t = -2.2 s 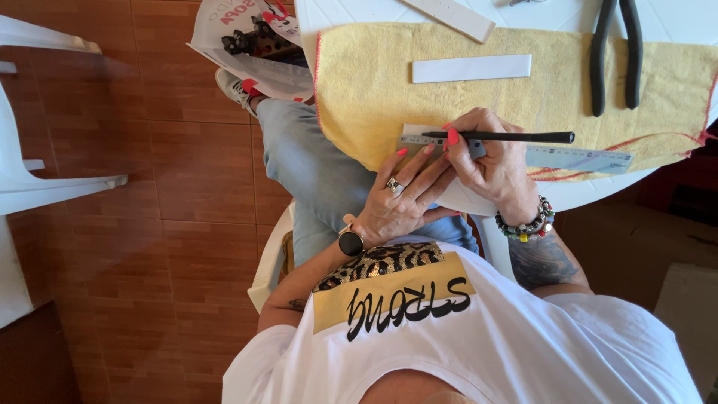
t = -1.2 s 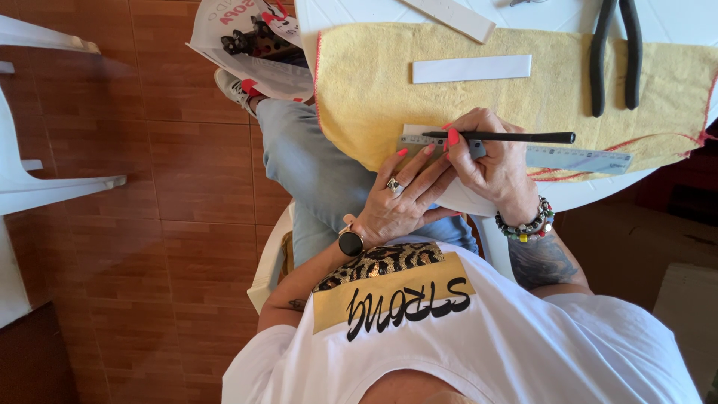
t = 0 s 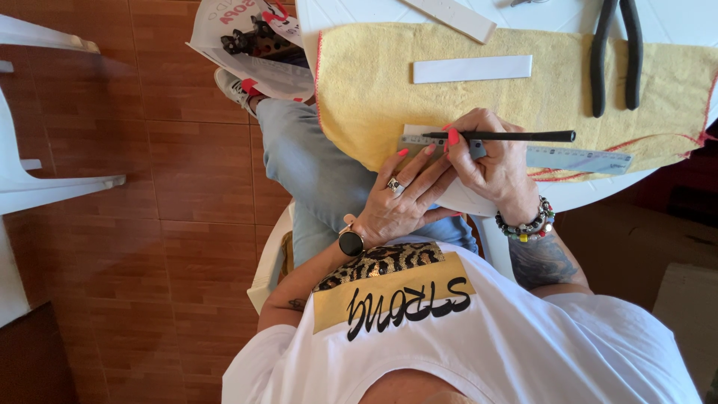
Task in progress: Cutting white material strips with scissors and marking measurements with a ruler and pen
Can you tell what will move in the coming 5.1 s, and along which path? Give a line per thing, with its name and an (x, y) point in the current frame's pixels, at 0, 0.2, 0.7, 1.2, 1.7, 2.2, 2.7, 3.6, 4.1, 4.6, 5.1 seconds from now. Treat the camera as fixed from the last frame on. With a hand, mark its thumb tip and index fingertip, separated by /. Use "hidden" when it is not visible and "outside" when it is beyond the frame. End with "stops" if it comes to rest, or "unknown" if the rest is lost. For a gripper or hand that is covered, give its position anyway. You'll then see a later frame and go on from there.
black marker pen: (499, 136) (499, 136) (525, 174) (582, 168) (608, 169) (594, 172) (595, 168) (552, 166) (521, 134) (518, 136) (516, 138)
metal ruler: (515, 154) (515, 155) (516, 154) (517, 163) (535, 163) (530, 162) (531, 161) (532, 158) stops
left hand: (462, 206)/(459, 167) (461, 206)/(461, 167) (463, 207)/(461, 166) (463, 217)/(464, 172) (478, 221)/(485, 179) (478, 217)/(481, 170) (480, 217)/(478, 170) (476, 209)/(480, 167) stops
right hand: (452, 131)/(451, 133) (451, 131)/(450, 132) (500, 128)/(486, 126) (560, 179)/(570, 163) (566, 175)/(592, 159) (561, 174)/(578, 165) (555, 169)/(577, 161) (513, 143)/(516, 128) (474, 133)/(470, 129) stops

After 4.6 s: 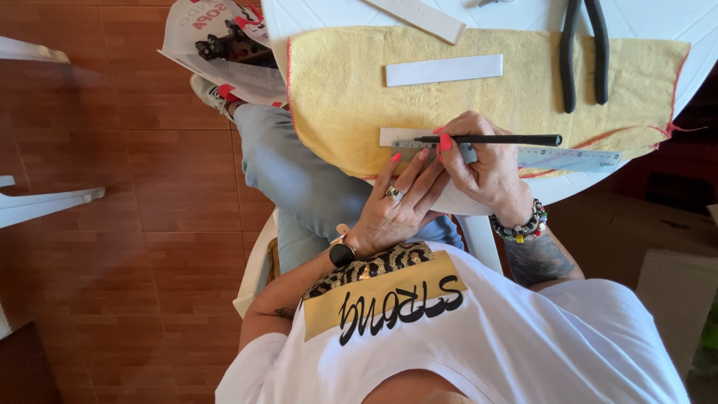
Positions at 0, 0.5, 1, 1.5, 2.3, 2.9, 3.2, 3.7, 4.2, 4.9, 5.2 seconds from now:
black marker pen: (488, 139) (486, 140) (486, 140) (519, 142) (506, 144) (520, 142) (525, 142) (524, 143) (534, 143) (549, 144) (548, 145)
right hand: (441, 137)/(441, 134) (441, 137)/(441, 135) (442, 136)/(441, 138) (471, 137)/(469, 134) (460, 139)/(460, 138) (469, 137)/(469, 136) (477, 139)/(474, 137) (479, 136)/(477, 140) (483, 137)/(481, 137) (502, 140)/(499, 141) (501, 140)/(498, 140)

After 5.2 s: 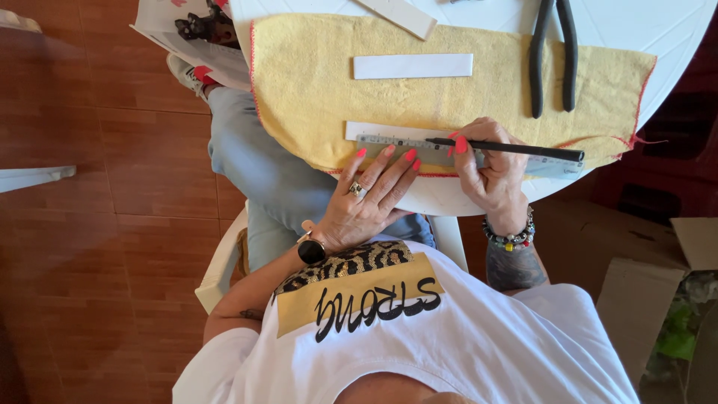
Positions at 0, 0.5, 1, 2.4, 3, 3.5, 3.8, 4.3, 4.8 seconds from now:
black marker pen: (505, 148) (503, 147) (524, 146) (518, 149) (530, 154) (529, 152) (530, 153) (544, 199) (634, 270)
metal ruler: (469, 157) (469, 157) (470, 158) (471, 157) (471, 160) (471, 160) (472, 160) (470, 181) (621, 157)
left hand: (420, 207)/(420, 166) (420, 207)/(420, 165) (422, 208)/(421, 166) (421, 209)/(423, 169) (422, 209)/(423, 168) (420, 208)/(424, 168) (421, 210)/(425, 169) (419, 237)/(420, 188) (401, 183)/(406, 147)
right hand: (460, 140)/(458, 140) (459, 141)/(458, 141) (479, 141)/(474, 144) (474, 139)/(472, 145) (488, 142)/(486, 147) (488, 141)/(482, 145) (488, 143)/(484, 146) (519, 202)/(530, 180) (604, 251)/(626, 253)

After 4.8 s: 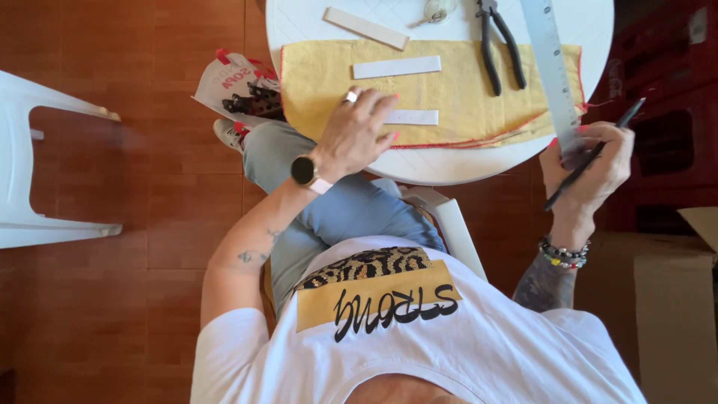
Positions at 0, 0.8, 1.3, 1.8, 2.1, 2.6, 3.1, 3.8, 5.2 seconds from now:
black marker pen: (596, 154) (496, 118) (471, 79) (473, 58) (477, 54) (460, 60) (445, 65) (451, 61) (445, 70)
metal ruler: (551, 62) (412, 100) (398, 84) (393, 82) stops
white material strip: (395, 117) (400, 141) (396, 116) stops
left hand: (398, 135)/(398, 98) (386, 126)/(396, 116) (374, 93)/(385, 87) stops
right hand: (569, 149)/(582, 137) (464, 118)/(471, 102) (436, 95)/(444, 70) (465, 40)/(459, 39) (437, 60)/(436, 62) (421, 67)/(422, 69) (410, 70)/(412, 70) (414, 67)/(416, 68) (410, 75)/(410, 75)

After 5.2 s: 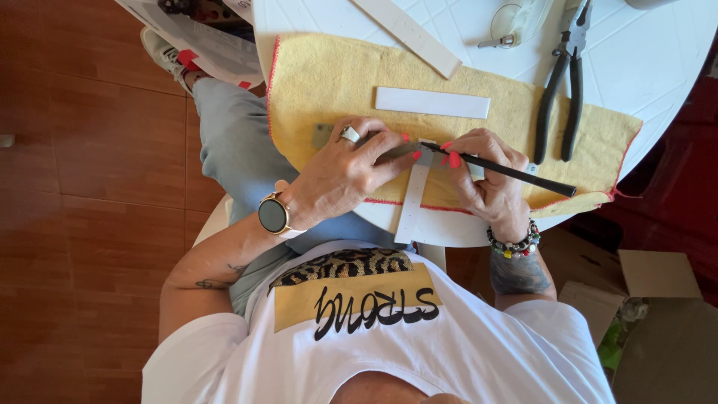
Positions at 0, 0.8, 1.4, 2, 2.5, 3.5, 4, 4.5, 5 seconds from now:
black marker pen: (497, 167) (510, 169) (556, 175) (546, 176) (532, 177) (496, 178) (512, 176) (563, 196) (539, 194)
metal ruler: (424, 155) (425, 154) (427, 165) (423, 167) (422, 166) (422, 167) (421, 168) (418, 186) (415, 186)
left hand: (400, 159)/(414, 156) (399, 160)/(415, 157) (402, 170)/(410, 168) (402, 170)/(409, 169) (402, 171)/(409, 170) (402, 170)/(409, 170) (402, 173)/(411, 171) (396, 189)/(405, 188) (394, 188)/(403, 189)
right hand: (451, 152)/(450, 149) (465, 148)/(462, 151) (506, 148)/(502, 151) (495, 150)/(493, 153) (478, 155)/(477, 158) (447, 162)/(447, 164) (467, 159)/(467, 164) (503, 170)/(502, 172) (482, 170)/(479, 174)

